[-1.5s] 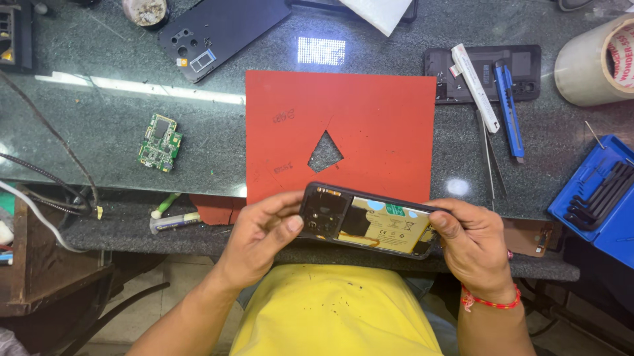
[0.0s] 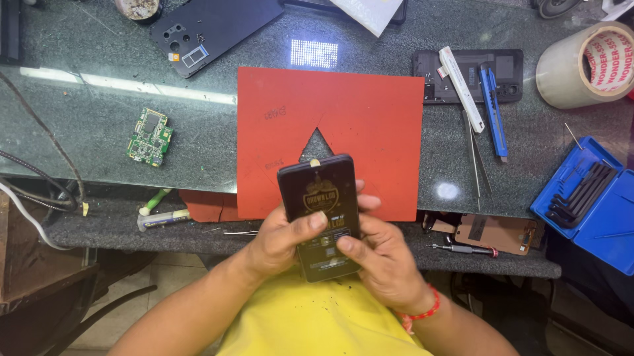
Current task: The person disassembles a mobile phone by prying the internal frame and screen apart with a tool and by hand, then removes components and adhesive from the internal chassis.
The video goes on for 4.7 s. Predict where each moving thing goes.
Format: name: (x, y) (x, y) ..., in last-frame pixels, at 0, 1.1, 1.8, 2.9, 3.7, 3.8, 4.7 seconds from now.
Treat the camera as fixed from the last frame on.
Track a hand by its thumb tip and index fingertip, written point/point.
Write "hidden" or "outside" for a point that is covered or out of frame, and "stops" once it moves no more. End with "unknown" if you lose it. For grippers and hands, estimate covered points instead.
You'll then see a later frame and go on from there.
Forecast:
black smartphone with loose screen: (322, 218) (336, 252) (341, 248) (352, 248) (351, 244) (348, 244) (297, 229)
left hand: (318, 215)/(352, 190) (313, 222)/(369, 235) (320, 227)/(362, 226) (348, 274)/(349, 266) (344, 268)/(353, 253) (342, 268)/(353, 252) (286, 241)/(298, 227)
right hand: (345, 240)/(329, 226) (372, 212)/(368, 203) (375, 248)/(372, 238) (376, 220)/(369, 208) (377, 234)/(368, 222) (376, 229)/(369, 219) (353, 253)/(345, 233)

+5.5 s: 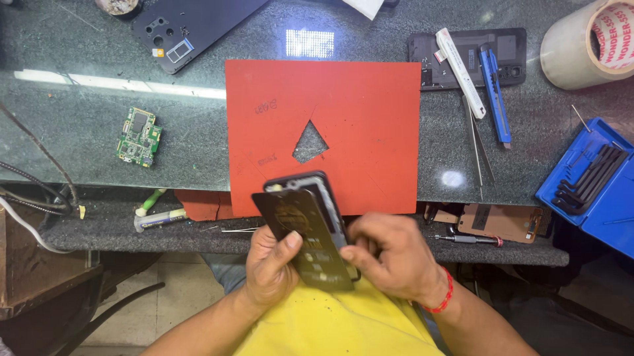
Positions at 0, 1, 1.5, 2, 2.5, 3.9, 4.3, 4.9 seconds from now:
black smartphone with loose screen: (307, 231) (355, 258) (358, 257) (359, 254) (373, 262) (372, 256) (368, 257) (348, 249)
left hand: (292, 237)/(310, 227) (346, 281)/(358, 266) (349, 279)/(360, 265) (350, 277)/(361, 261) (367, 282)/(376, 270) (365, 283)/(373, 269) (361, 281)/(371, 266) (335, 304)/(339, 271)
right hand: (342, 245)/(355, 250) (366, 227)/(361, 216) (355, 223)/(343, 214) (372, 217)/(355, 204) (402, 237)/(362, 213) (385, 228)/(367, 219) (380, 220)/(355, 205) (374, 255)/(356, 246)

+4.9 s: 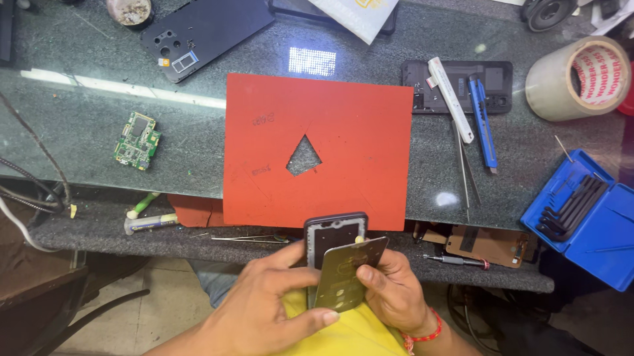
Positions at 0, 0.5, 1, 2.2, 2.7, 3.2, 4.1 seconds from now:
black smartphone with loose screen: (341, 262) (325, 266) (323, 263) (319, 267) (326, 269) (336, 258) (353, 245)
left hand: (326, 316)/(331, 284) (297, 226)/(303, 223) (297, 227)/(297, 226) (301, 236)/(302, 237) (314, 231)/(319, 228) (303, 262)/(306, 252) (300, 274)/(302, 264)
right hand: (366, 270)/(349, 260) (340, 277)/(324, 270) (334, 280)/(315, 273) (328, 287)/(314, 277) (333, 288)/(321, 276) (357, 275)/(341, 261) (376, 262)/(365, 248)

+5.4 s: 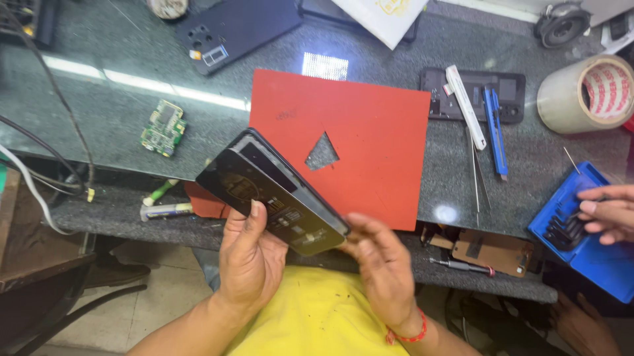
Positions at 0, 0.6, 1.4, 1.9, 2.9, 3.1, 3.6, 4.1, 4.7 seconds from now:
black smartphone with loose screen: (275, 193) (297, 198) (326, 226) (326, 233) (317, 235) (321, 238) (320, 239) (332, 247) (336, 252)
left hand: (260, 207)/(270, 191) (277, 215)/(284, 196) (310, 233)/(326, 220) (312, 242)/(326, 231) (311, 241)/(326, 232) (317, 244)/(331, 237) (315, 243)/(330, 235) (335, 267)/(340, 245) (311, 220)/(328, 219)
right hand: (370, 241)/(354, 214) (369, 234)/(360, 213) (363, 242)/(361, 221) (362, 251)/(362, 231) (357, 250)/(354, 233) (356, 250)/(354, 237) (358, 255)/(364, 234) (354, 264)/(349, 247) (354, 267)/(351, 259)

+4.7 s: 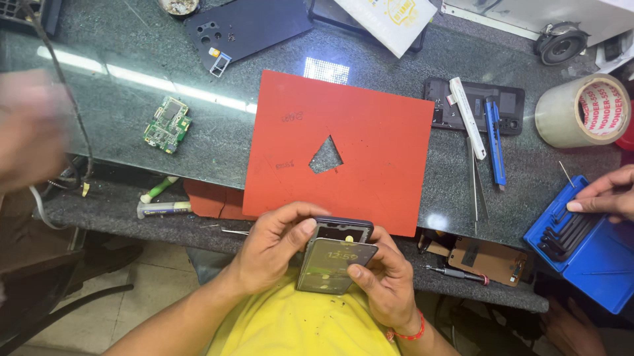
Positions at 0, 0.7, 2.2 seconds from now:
black smartphone with loose screen: (335, 254) (357, 246) (363, 212)
left hand: (310, 221)/(327, 220) (339, 236)/(343, 225) (346, 211)/(349, 196)
right hand: (352, 269)/(348, 262) (369, 264)/(368, 252) (382, 219)/(374, 199)

